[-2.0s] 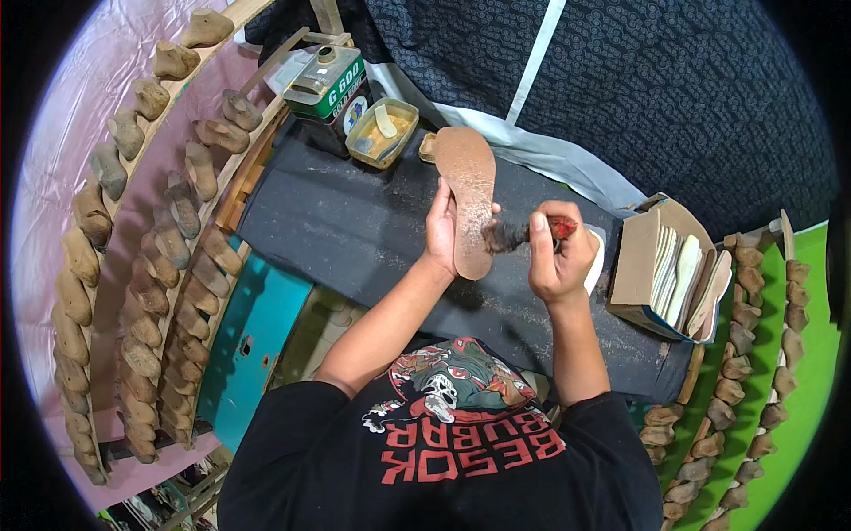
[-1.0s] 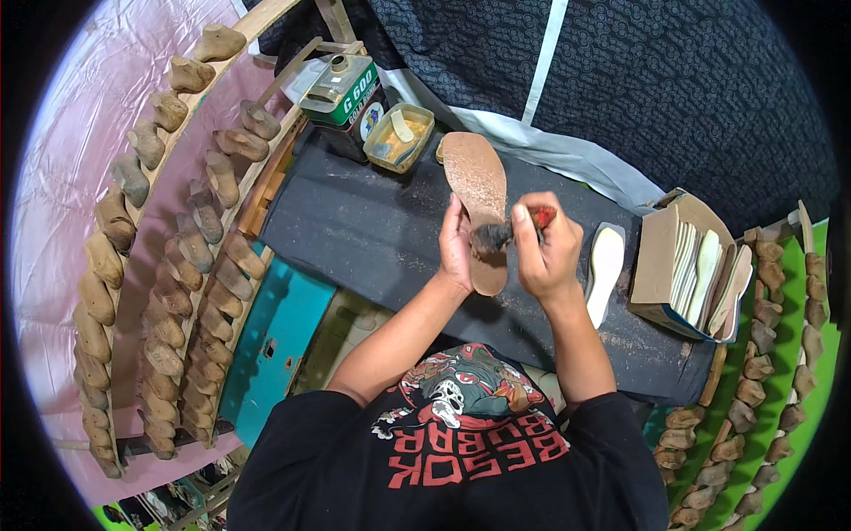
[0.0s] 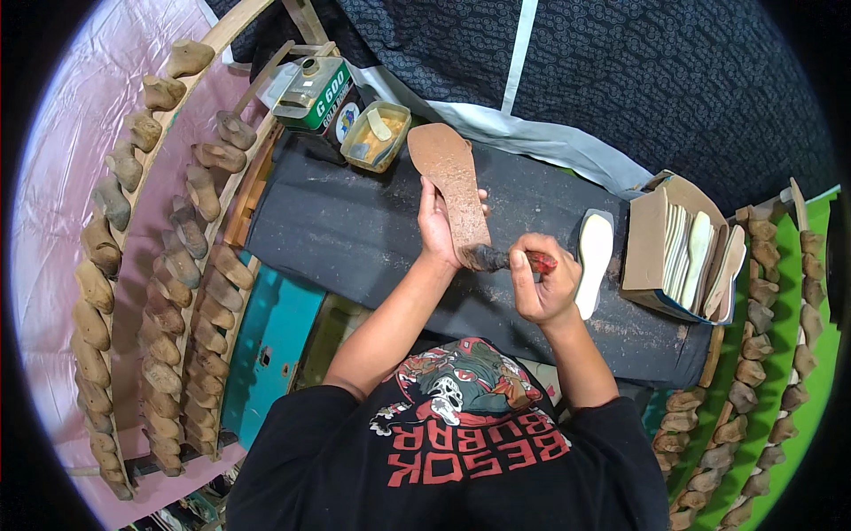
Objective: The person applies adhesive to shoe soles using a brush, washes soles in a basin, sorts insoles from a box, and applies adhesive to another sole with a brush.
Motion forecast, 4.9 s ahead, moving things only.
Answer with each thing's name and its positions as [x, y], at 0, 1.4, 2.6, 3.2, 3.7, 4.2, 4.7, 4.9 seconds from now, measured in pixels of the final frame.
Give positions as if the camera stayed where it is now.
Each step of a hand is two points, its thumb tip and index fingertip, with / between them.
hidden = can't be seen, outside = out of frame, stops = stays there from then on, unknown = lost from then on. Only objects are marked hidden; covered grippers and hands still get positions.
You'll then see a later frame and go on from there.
red-handled glue brush: [509, 260] [556, 234] [477, 154] [468, 149] stops
brown and white shoe sole: [455, 194] [501, 212] [399, 231] [413, 210] [439, 266] [434, 323] [373, 415] [361, 437]
left hand: [420, 176]/[457, 167] [472, 196]/[507, 196] [374, 218]/[408, 219] [394, 194]/[425, 202] [428, 241]/[454, 269] [412, 324]/[429, 338] [376, 436]/[357, 420] [367, 455]/[349, 440]
right hand: [516, 249]/[519, 246] [560, 221]/[564, 220] [504, 144]/[496, 149] [518, 207]/[517, 215] [519, 209]/[475, 209] [480, 246]/[446, 274] [390, 407]/[376, 395] [379, 433]/[362, 420]

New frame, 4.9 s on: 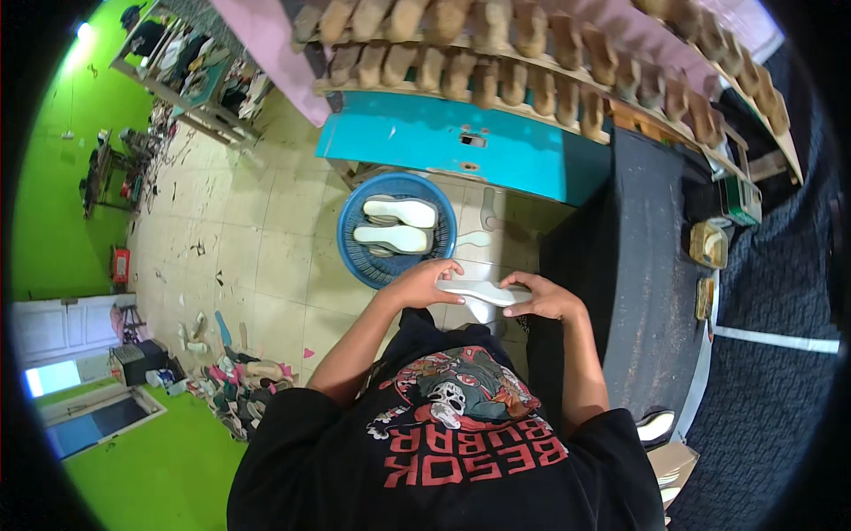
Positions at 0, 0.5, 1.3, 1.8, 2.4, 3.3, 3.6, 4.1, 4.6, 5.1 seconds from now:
brown and white shoe sole: [483, 291] [408, 276] [400, 219] [399, 209] [397, 215] [404, 214] stops
left hand: [461, 303]/[460, 273] [397, 289]/[395, 269] [382, 231]/[383, 210] [380, 219]/[382, 199] [384, 247]/[386, 211] [386, 239]/[390, 211] [384, 238]/[389, 212] [382, 253]/[384, 222] [415, 293]/[426, 273] [424, 265]/[426, 264]
right hand: [507, 314]/[503, 288] [425, 300]/[430, 274] [420, 242]/[421, 217] [420, 235]/[422, 219] [415, 258]/[417, 230] [417, 259]/[418, 231] [418, 257]/[418, 229] [454, 286]/[451, 267] [476, 354]/[490, 345] [468, 390]/[476, 387]

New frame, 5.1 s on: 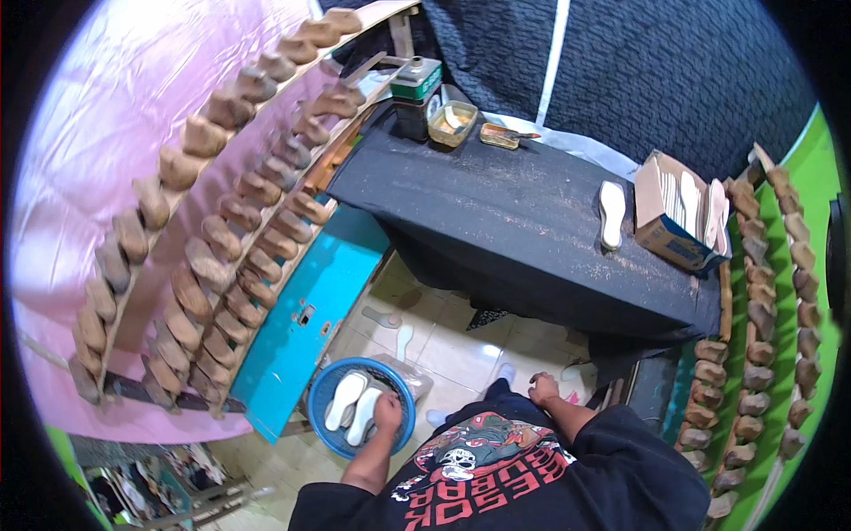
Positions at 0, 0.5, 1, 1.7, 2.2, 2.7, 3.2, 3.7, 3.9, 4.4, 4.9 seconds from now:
brown and white shoe sole: [612, 212] [612, 212] [612, 212] [612, 212] [613, 208] [587, 189] [561, 204] [532, 210] [519, 203] [467, 180] [471, 173]
left hand: [395, 400]/[395, 397] [425, 376]/[422, 379] [476, 279]/[478, 278] [532, 217]/[535, 217] [568, 218]/[571, 215] [579, 185]/[588, 198] [550, 196]/[561, 210] [514, 204]/[538, 218] [499, 200]/[522, 209] [449, 181]/[474, 188] [456, 172]/[479, 178]
right hand: [529, 389]/[529, 381] [504, 338]/[497, 335] [514, 274]/[509, 269] [584, 231]/[600, 216] [600, 237]/[624, 224] [587, 208]/[592, 199] [584, 195]/[586, 198] [553, 183]/[550, 184] [534, 169]/[536, 167] [522, 136]/[523, 137] [522, 131]/[527, 134]

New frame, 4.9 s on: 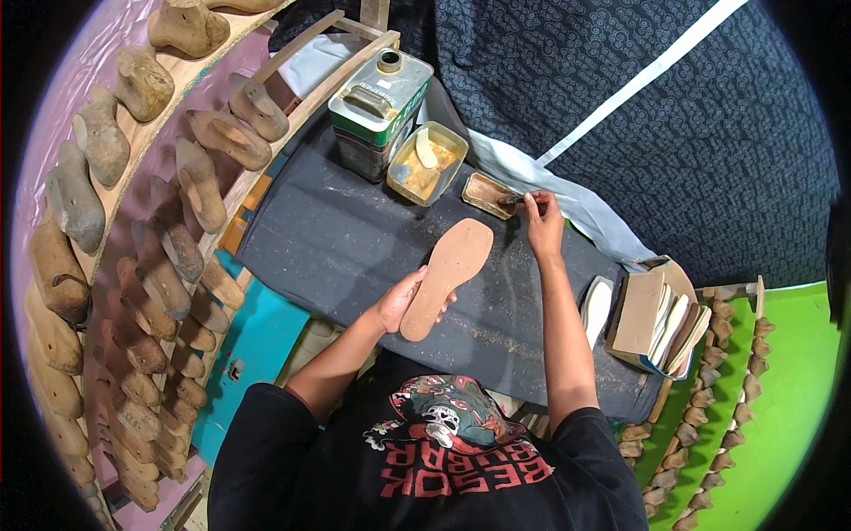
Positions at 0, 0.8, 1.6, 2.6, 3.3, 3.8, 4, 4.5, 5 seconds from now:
red-handled glue brush: [521, 199] [530, 190] [553, 237] [533, 270] [528, 282] [529, 270] [494, 300] [526, 193] [538, 194]
brown and white shoe sole: [445, 277] [447, 282] [453, 285] [467, 279] [473, 284] [476, 287] [473, 286] [452, 294] [437, 297]
left hand: [424, 266]/[454, 279] [424, 276]/[455, 276] [428, 276]/[462, 283] [441, 269]/[473, 281] [447, 274]/[479, 285] [452, 279]/[484, 291] [449, 276]/[478, 282] [425, 285]/[457, 296] [409, 286]/[444, 296]
right hand: [527, 196]/[532, 197] [529, 180]/[536, 189] [573, 217]/[568, 221] [529, 256]/[537, 261] [521, 269]/[530, 275] [519, 254]/[531, 263] [488, 289]/[499, 295] [528, 183]/[533, 184] [540, 187]/[542, 188]

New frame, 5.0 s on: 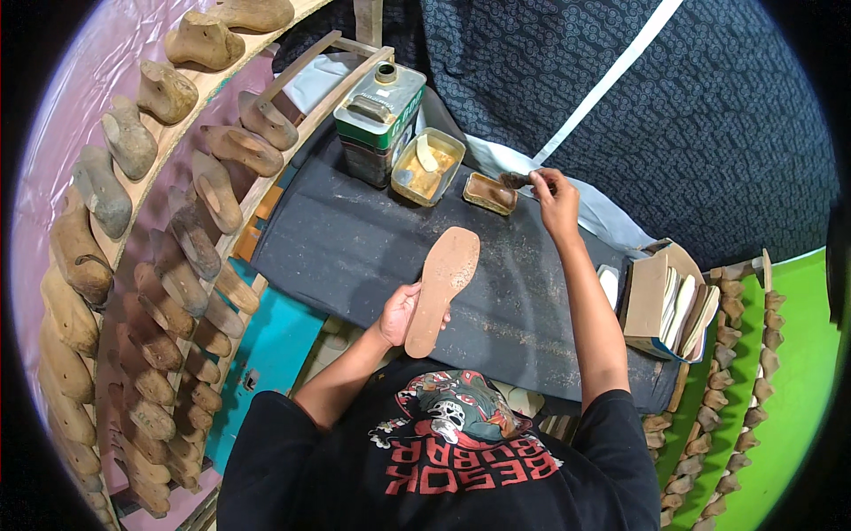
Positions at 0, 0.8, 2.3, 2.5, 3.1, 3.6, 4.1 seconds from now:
red-handled glue brush: [528, 181] [521, 258] [510, 295] [543, 265] [560, 259] [574, 268] [567, 284]
brown and white shoe sole: [441, 289] [475, 294] [474, 294] [475, 298] [488, 297] [502, 299] [495, 305]
left hand: [414, 281]/[448, 288] [454, 285]/[479, 284] [455, 284]/[478, 277] [456, 287]/[480, 280] [468, 285]/[491, 278] [480, 288]/[503, 296] [473, 297]/[496, 300]
right hand: [531, 178]/[533, 179] [526, 252]/[530, 249] [518, 284]/[524, 283] [547, 257]/[552, 260] [564, 250]/[568, 253] [579, 260]/[583, 263] [571, 275]/[574, 276]

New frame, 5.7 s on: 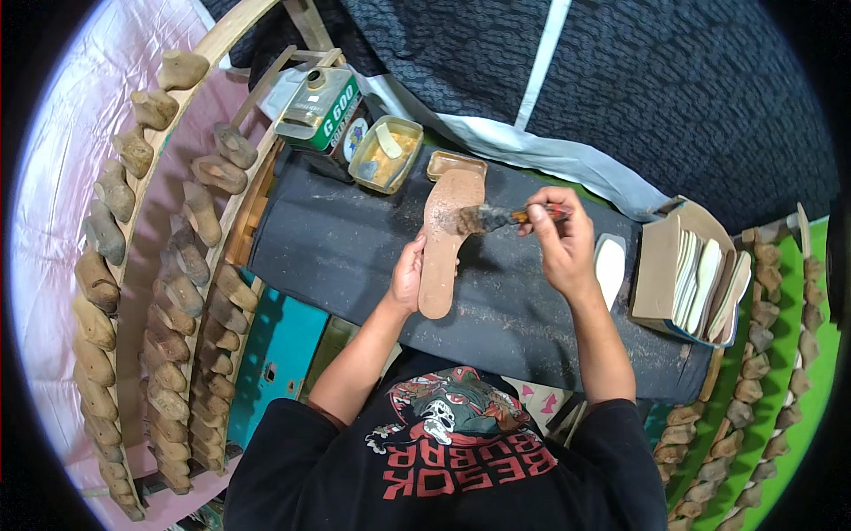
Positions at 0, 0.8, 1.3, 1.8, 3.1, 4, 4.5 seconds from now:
red-handled glue brush: [511, 216] [548, 269] [567, 264] [557, 260] [521, 245] [496, 151] [489, 266]
brown and white shoe sole: [445, 240] [495, 254] [509, 253] [510, 245] [464, 251] [423, 259] [469, 224]
left hand: [417, 234]/[448, 233] [466, 244]/[499, 235] [480, 241]/[514, 234] [484, 233]/[515, 224] [439, 246]/[467, 234] [398, 254]/[424, 245] [441, 214]/[476, 207]
right hand: [535, 204]/[536, 198] [551, 268]/[563, 257] [577, 248]/[587, 247] [568, 248]/[576, 243] [525, 240]/[530, 232] [500, 156]/[501, 148] [494, 283]/[488, 264]

